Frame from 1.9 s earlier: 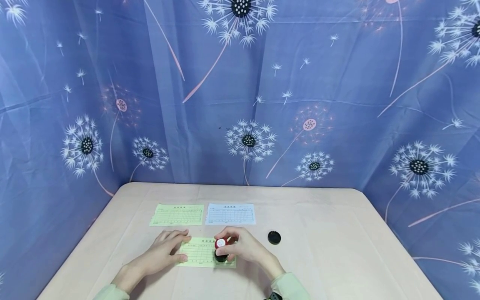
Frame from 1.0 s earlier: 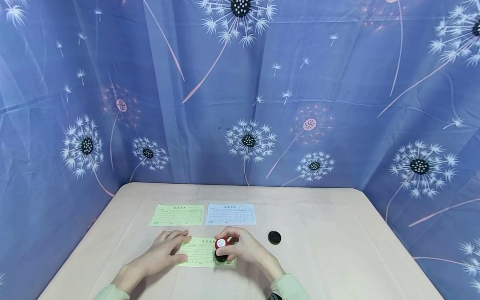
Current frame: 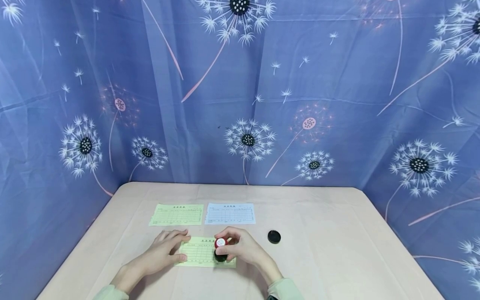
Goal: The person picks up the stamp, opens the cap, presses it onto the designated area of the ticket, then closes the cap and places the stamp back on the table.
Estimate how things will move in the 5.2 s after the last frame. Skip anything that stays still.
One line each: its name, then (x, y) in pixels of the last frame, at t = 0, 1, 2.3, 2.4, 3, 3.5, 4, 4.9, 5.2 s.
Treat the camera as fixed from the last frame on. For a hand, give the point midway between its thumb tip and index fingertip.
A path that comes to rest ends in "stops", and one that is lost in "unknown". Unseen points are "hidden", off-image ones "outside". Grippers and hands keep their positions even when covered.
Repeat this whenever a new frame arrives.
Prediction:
red and black stamp: (221, 249) (221, 241) (245, 220) stops
left hand: (192, 247) (191, 247) (195, 239) (196, 237) (207, 220) (213, 217) (216, 215) stops
right hand: (218, 245) (221, 234) (248, 212) (248, 212) (246, 213) (247, 213) stops

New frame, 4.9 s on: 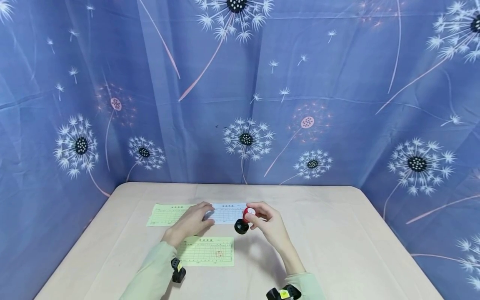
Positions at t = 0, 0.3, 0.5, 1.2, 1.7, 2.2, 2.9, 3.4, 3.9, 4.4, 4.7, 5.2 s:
red and black stamp: (245, 220) (245, 220) (246, 220) (247, 220) (249, 218) (250, 212) (248, 205) (245, 207) (244, 207) (242, 209) stops
right hand: (249, 212) (249, 212) (249, 212) (252, 210) (253, 209) (254, 203) (251, 199) (247, 199) (244, 200) (243, 202) stops

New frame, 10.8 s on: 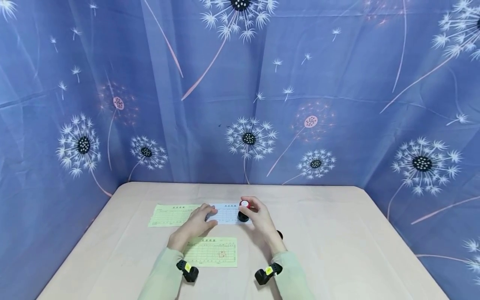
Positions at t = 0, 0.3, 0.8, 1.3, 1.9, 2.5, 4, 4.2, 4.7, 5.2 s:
red and black stamp: (244, 210) (244, 210) (243, 210) (248, 204) (250, 202) (252, 201) (251, 203) (253, 203) (253, 204) (249, 205)
left hand: (221, 216) (220, 215) (220, 216) (219, 210) (205, 205) (189, 204) (181, 215) stops
right hand: (243, 203) (243, 202) (243, 202) (250, 195) (253, 193) (255, 191) (254, 193) (255, 194) (255, 196) (251, 197)

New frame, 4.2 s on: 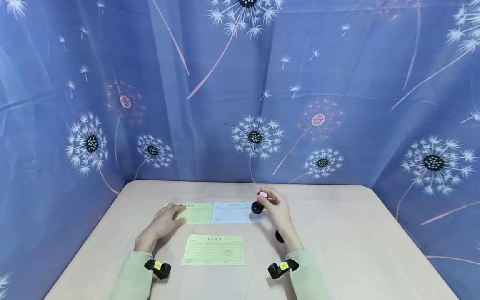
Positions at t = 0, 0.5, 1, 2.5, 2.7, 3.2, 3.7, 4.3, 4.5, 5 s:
red and black stamp: (259, 202) (259, 203) (255, 204) (239, 206) (238, 206) (236, 206) (233, 207) (229, 209) (226, 210) (222, 211)
right hand: (261, 193) (261, 195) (257, 196) (240, 198) (239, 198) (237, 198) (234, 199) (228, 201) (226, 202) (222, 203)

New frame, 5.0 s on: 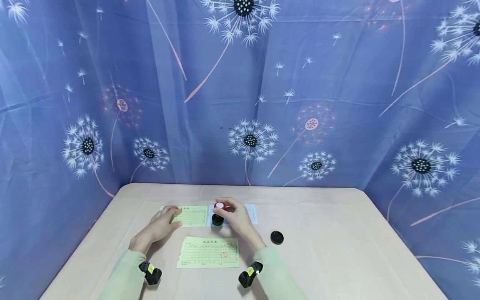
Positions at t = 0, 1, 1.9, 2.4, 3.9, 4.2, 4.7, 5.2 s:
red and black stamp: (218, 212) (211, 216) (198, 216) (196, 214) stops
right hand: (218, 205) (208, 208) (195, 208) (193, 207) stops

